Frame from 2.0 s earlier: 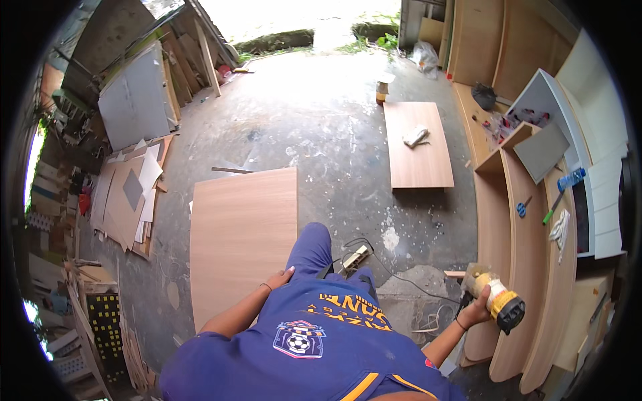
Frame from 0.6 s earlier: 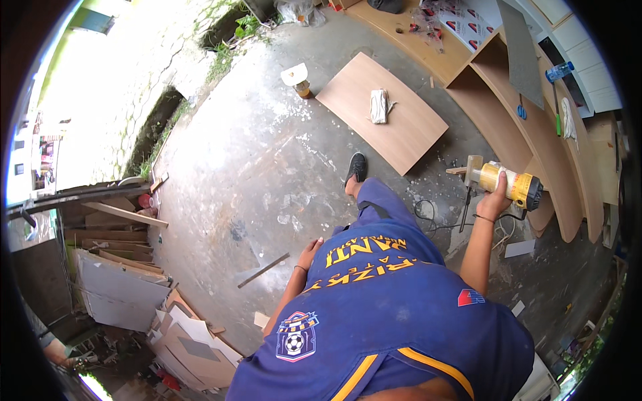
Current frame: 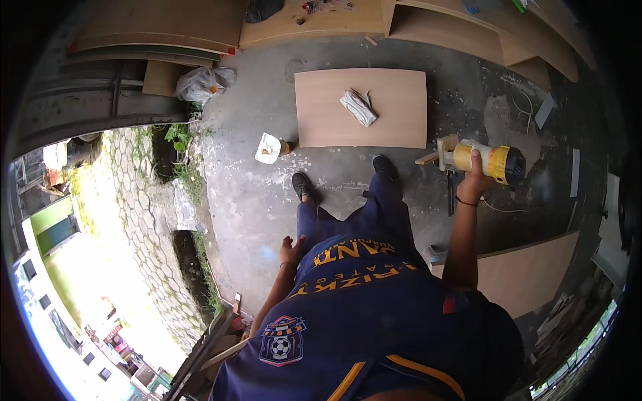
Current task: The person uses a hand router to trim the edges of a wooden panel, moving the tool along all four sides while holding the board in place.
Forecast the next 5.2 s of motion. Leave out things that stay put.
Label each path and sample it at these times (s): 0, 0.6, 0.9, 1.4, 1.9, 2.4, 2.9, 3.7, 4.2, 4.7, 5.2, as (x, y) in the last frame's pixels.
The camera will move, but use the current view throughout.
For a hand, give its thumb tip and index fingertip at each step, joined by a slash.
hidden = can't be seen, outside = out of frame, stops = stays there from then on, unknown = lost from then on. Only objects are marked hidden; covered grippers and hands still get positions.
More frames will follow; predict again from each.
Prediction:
yellow and black hand router: (481, 160) (400, 214) (392, 194) (402, 187) (411, 192) (418, 197) (420, 196) (416, 204) (410, 213) (406, 206) (393, 207)
light wooden panel: (361, 108) (361, 108) (361, 108) (361, 108) (361, 108) (361, 108) (361, 108) (361, 108) (361, 108) (348, 112) (342, 122)
folded white cloth: (358, 107) (358, 107) (358, 107) (358, 107) (358, 107) (358, 107) (358, 107) (359, 113) (288, 105) (259, 136) (259, 136)
yellow glue container with white top: (274, 148) (274, 148) (274, 148) (238, 135) (221, 171) (226, 172) stops
left hand: (304, 237)/(288, 236) (271, 195)/(254, 190) (274, 165)/(258, 157) (232, 132)/(222, 132) (246, 147)/(239, 149) (274, 155)/(265, 157) (266, 184)/(263, 187) (352, 114)/(361, 100) (288, 112)/(274, 102) (304, 105)/(306, 105) (306, 130)/(313, 130)
right hand: (476, 151)/(487, 146) (396, 206)/(410, 206) (392, 190)/(397, 187) (401, 184)/(407, 181) (405, 186)/(415, 185) (416, 193)/(428, 194) (418, 194)/(429, 193) (416, 205)/(423, 199) (409, 212)/(420, 208) (402, 207)/(413, 202) (388, 204)/(401, 202)

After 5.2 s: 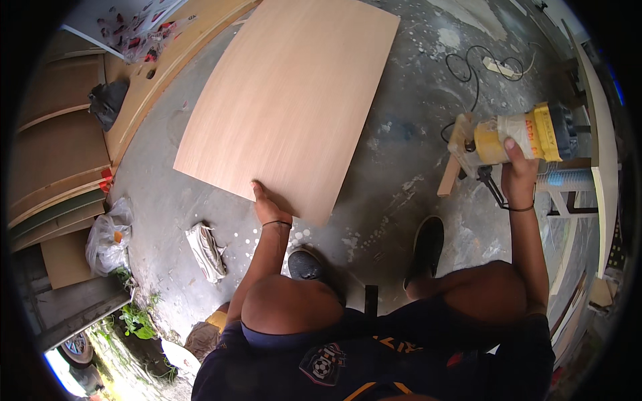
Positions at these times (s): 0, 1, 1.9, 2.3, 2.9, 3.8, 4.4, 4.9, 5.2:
yellow and black hand router: (516, 137) (432, 126) (417, 112) (416, 123) (411, 154) (405, 190) (457, 182) (455, 183) (416, 194)
light wooden panel: (291, 105) (328, 118) (324, 120) (321, 122) (321, 118) (321, 108) (345, 105) (325, 106) (307, 117)
left hand: (252, 179)/(266, 174) (327, 166)/(323, 180) (325, 165)/(325, 176) (324, 164)/(326, 174) (324, 164)/(325, 171) (321, 162)/(322, 174) (387, 166)/(372, 144) (359, 185)/(356, 159) (328, 137)/(317, 122)
right hand: (509, 140)/(512, 121) (405, 143)/(413, 120) (397, 139)/(400, 117) (394, 148)/(399, 129) (390, 177)/(395, 152) (398, 196)/(390, 173) (428, 190)/(444, 166) (427, 195)/(441, 168) (402, 204)/(403, 169)

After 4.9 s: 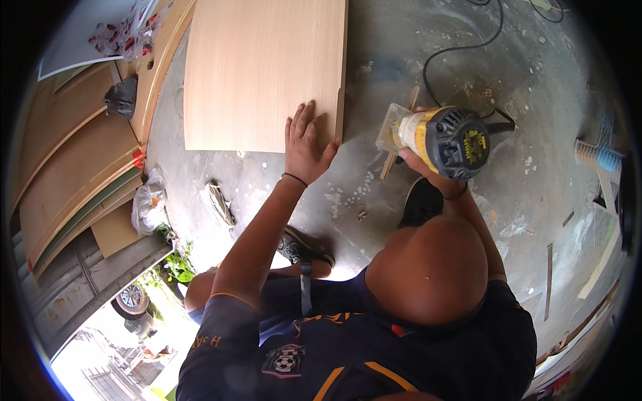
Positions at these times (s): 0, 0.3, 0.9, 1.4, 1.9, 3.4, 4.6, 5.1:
yellow and black hand router: (441, 139) (374, 155) (359, 146) (357, 75) (345, 27) (442, 48) (349, 95) (350, 70)
light wooden panel: (265, 68) (272, 31) stops
left hand: (329, 140)/(321, 113) (289, 93)/(278, 79) (293, 94)/(282, 78) (293, 96)/(280, 79) (295, 99)/(280, 80) (308, 152)/(299, 117) (308, 120)/(308, 91) (315, 97)/(317, 73)
right hand: (404, 153)/(415, 119) (355, 168)/(356, 123) (339, 149)/(334, 123) (329, 108)/(326, 77) (323, 64)/(325, 39) (402, 67)/(416, 37) (318, 119)/(319, 88) (323, 94)/(325, 67)

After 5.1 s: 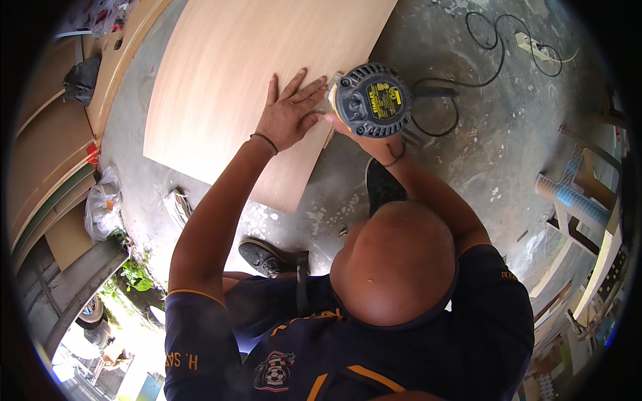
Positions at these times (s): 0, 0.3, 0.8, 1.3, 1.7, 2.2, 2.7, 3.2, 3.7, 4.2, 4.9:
yellow and black hand router: (369, 100) (376, 74) (402, 31) outside outside outside outside outside (466, 3) (415, 16) outside
left hand: (318, 116)/(324, 90) (324, 98)/(330, 73) (340, 60)/(348, 40) (358, 24)/(364, 6) outside outside outside (365, 25)/outside (331, 8)/outside (343, 18)/outside (355, 31)/outside
right hand: (333, 118)/(345, 92) (340, 92)/(356, 64) (358, 51)/(378, 26) (381, 7)/outside outside outside outside outside (430, 3)/outside (377, 27)/(388, 1) outside

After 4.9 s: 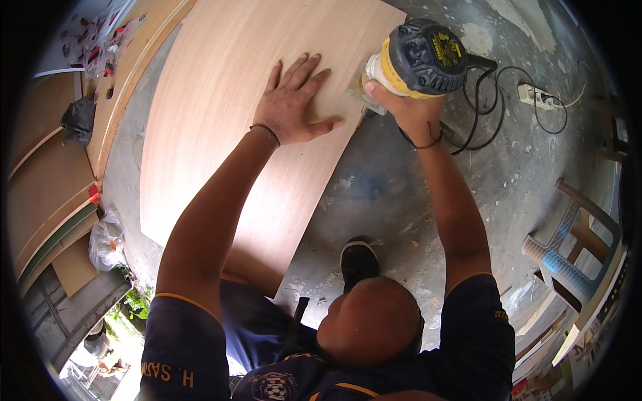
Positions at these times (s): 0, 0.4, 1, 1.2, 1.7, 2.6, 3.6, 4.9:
yellow and black hand router: (413, 62) (425, 23) (429, 8) (467, 41) (446, 155) (405, 90) (429, 22) (418, 13)
left hand: (332, 119)/(329, 69) (331, 120)/(327, 71) (325, 119)/(325, 73) (330, 121)/(326, 67) (450, 200)/(457, 117) (281, 124)/(250, 92) (280, 131)/(248, 97) (280, 132)/(247, 97)
right hand: (368, 86)/(384, 60) (389, 39)/(404, 24) (418, 4)/outside (430, 53)/(444, 35) (404, 170)/(416, 132) (358, 114)/(373, 86) (384, 40)/(404, 26) (395, 14)/outside

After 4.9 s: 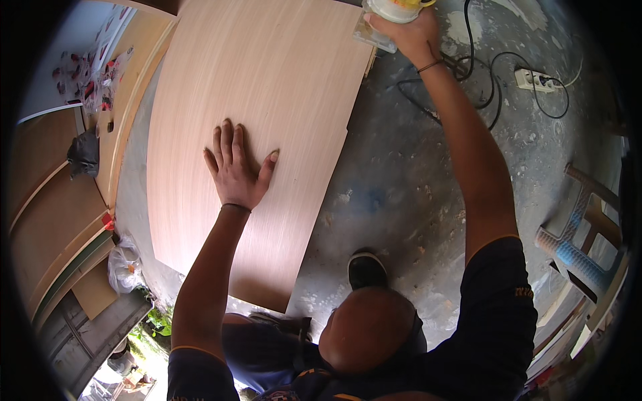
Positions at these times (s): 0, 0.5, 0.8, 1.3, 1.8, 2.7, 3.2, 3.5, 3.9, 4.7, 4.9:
yellow and black hand router: (393, 12) (397, 44) (391, 71) (383, 109) (375, 160) (331, 275) (404, 287) (408, 282) (418, 267) (452, 277) (456, 283)
light wooden panel: (251, 136) (251, 136) (251, 136) (251, 136) (251, 136) (251, 136) (251, 136) (251, 136) (251, 136) (209, 135) (207, 133)
left hand: (272, 154)/(235, 125) (275, 148)/(239, 118) (279, 150)/(247, 115) (279, 170)/(264, 133) (268, 269)/(267, 227) (261, 285)/(265, 261) (291, 275)/(278, 250) (300, 242)/(295, 222) (264, 267)/(237, 257) (155, 235)/(163, 242) (161, 218)/(160, 227)
right hand: (369, 17)/outside (355, 69)/(373, 48) (343, 102)/(363, 76) (334, 141)/(355, 112) (323, 185)/(341, 153) (297, 275)/(298, 262) (350, 281)/(369, 266) (355, 277)/(376, 262) (366, 269)/(390, 250) (407, 273)/(440, 255) (412, 276)/(445, 261)

